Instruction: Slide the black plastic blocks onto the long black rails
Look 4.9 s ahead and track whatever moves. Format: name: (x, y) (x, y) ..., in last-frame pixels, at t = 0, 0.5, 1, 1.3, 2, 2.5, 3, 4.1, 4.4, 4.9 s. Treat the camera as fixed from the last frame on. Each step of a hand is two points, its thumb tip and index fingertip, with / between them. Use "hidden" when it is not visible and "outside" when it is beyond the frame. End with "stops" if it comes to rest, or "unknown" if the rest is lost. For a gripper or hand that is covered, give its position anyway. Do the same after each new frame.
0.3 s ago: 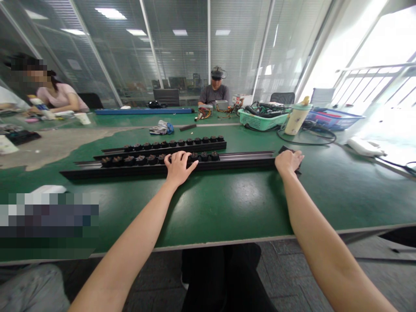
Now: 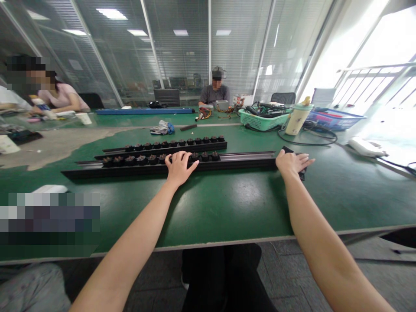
right hand: (283, 152)/(294, 156) (278, 148)/(297, 147) (221, 162)/(221, 149) (209, 157)/(209, 153) (212, 156)/(209, 152) (213, 156)/(211, 152) (213, 156)/(211, 154) (216, 156)/(214, 156) stops

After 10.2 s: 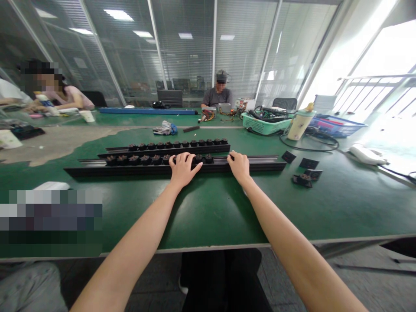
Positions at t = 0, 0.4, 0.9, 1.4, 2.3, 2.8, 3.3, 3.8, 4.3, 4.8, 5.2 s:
black plastic block: (232, 158) (233, 158) (233, 159) (232, 159) (233, 159) (235, 159) (237, 159) (240, 159) stops
right hand: (230, 156)/(227, 157) (230, 159)/(227, 152) (231, 158)/(228, 155) (232, 158)/(228, 155) (232, 158)/(229, 156) (232, 158)/(229, 155) (236, 157)/(233, 155) (238, 157)/(235, 157) (240, 157)/(237, 156) stops

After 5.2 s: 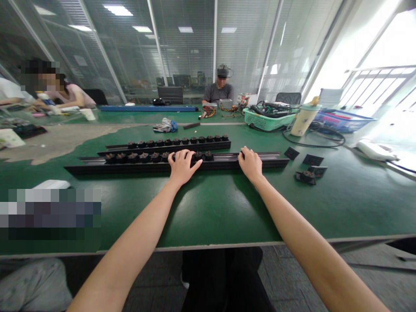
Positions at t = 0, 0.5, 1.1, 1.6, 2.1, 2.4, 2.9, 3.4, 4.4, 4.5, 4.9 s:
black plastic block: (243, 156) (244, 156) (246, 156) (246, 156) (247, 156) (250, 157) (252, 156) (254, 156) (256, 156) stops
right hand: (241, 154)/(238, 152) (242, 154)/(240, 152) (244, 154)/(241, 152) (245, 154)/(241, 153) (247, 154)/(243, 152) (250, 154)/(245, 152) (252, 155)/(248, 152) (254, 155)/(250, 152) stops

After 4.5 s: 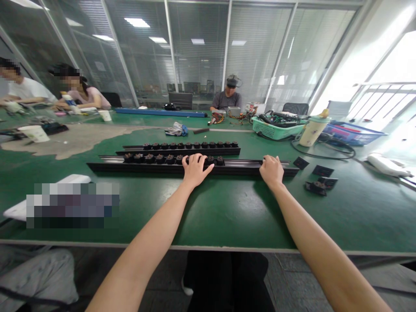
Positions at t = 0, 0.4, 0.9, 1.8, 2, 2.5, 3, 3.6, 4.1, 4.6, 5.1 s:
black plastic block: (266, 162) (268, 162) (270, 162) (270, 163) (270, 163) (272, 163) (273, 164) stops
right hand: (265, 162)/(261, 159) (267, 162)/(262, 159) (269, 162)/(265, 159) (269, 162)/(266, 159) (269, 162)/(266, 159) (271, 162)/(267, 159) (272, 162)/(268, 159) stops

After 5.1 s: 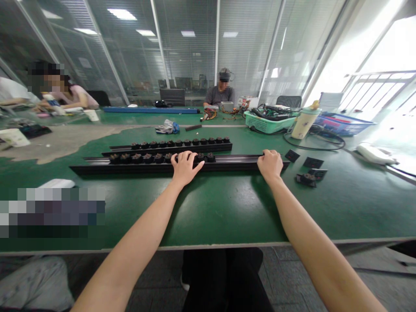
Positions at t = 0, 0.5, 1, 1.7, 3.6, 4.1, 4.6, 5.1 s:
black plastic block: (266, 157) (267, 157) (268, 157) (268, 158) (272, 158) (272, 157) stops
right hand: (264, 157)/(262, 153) (265, 158)/(263, 153) (266, 158)/(264, 153) (266, 158)/(264, 153) (272, 157)/(267, 152) (273, 157)/(267, 152) (276, 157)/(271, 152) (276, 158)/(272, 151)

